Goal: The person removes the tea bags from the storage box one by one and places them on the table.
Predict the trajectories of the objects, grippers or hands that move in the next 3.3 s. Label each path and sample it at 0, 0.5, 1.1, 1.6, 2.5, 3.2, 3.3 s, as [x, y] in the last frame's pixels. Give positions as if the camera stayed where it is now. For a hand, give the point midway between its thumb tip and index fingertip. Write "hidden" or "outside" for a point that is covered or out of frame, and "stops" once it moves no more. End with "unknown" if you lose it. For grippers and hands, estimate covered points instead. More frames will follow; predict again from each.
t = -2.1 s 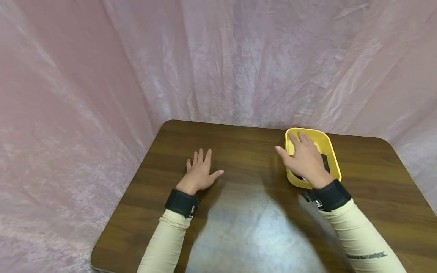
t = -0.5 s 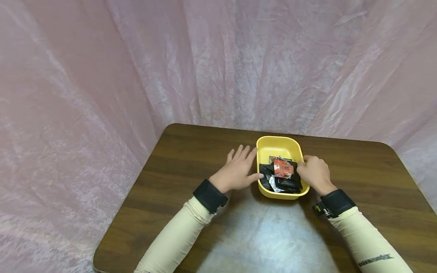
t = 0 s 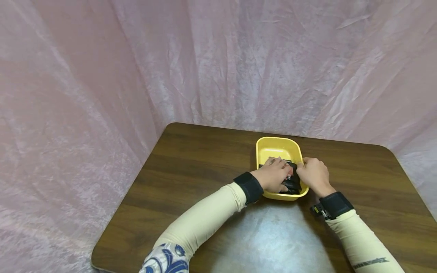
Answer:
red tea bag: [290, 171] [288, 177] [282, 164] [276, 152] [194, 148] [188, 137] [187, 137]
left hand: [288, 179] [287, 181] [277, 173] [271, 155] [187, 153] [188, 141] [188, 140]

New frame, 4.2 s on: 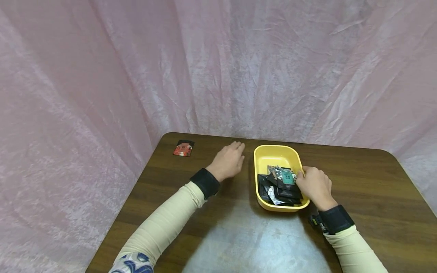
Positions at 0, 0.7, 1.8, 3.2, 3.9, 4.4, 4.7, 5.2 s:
teal tea bag: [287, 176] [288, 177] [290, 178] [252, 153] [207, 164] [209, 158] [209, 152] [208, 150]
left hand: [241, 150] [285, 183] [285, 182] [242, 152] [200, 167] [204, 162] [205, 156] [205, 155]

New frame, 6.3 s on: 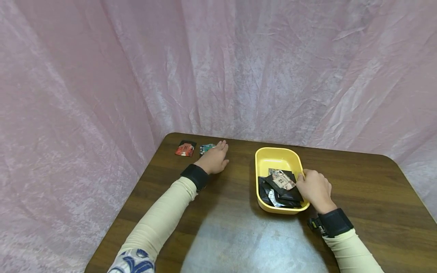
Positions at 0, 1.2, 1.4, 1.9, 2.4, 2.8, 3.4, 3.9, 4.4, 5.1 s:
beige tea bag: [282, 181] [287, 181] [287, 181] [288, 186] [288, 186] [284, 179] [258, 155] [236, 157] [228, 157] [228, 154]
left hand: [226, 153] [278, 188] [278, 188] [281, 191] [279, 188] [279, 182] [253, 157] [232, 162] [230, 165] [231, 159]

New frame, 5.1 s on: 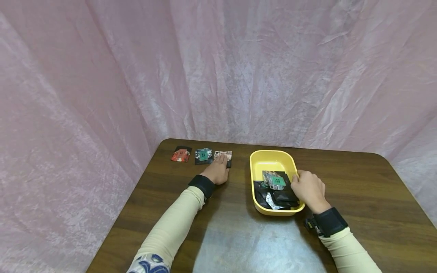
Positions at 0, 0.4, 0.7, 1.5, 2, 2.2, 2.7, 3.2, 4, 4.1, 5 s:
green tea bag: [275, 180] [275, 180] [275, 180] [281, 182] [281, 181] [283, 181] [286, 178] [281, 169] [252, 158] [252, 163] [245, 163]
right hand: [291, 176] [291, 176] [292, 177] [292, 176] [292, 177] [292, 178] [292, 178] [294, 178] [299, 177] stops

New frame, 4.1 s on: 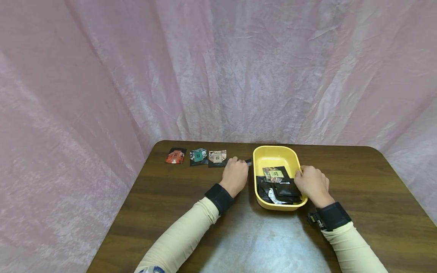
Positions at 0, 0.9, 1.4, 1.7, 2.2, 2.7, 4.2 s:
green tea bag: [247, 162] [240, 162] stops
left hand: [242, 169] [241, 167] [243, 166] [243, 166] [251, 159] [267, 171] [275, 172]

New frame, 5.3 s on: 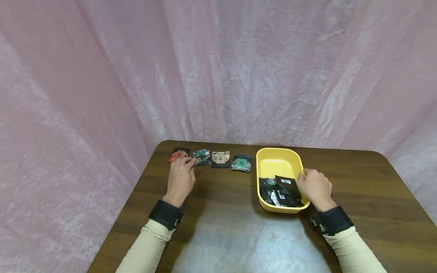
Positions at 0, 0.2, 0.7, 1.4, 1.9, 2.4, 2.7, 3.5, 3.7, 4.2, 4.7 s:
yellow-green tea bag: [196, 161] [181, 169] [174, 181] [172, 174] stops
left hand: [194, 162] [178, 172] [174, 189] [179, 183] [181, 180] [224, 169] [268, 173] [291, 189] [288, 193] [287, 187] [286, 187]

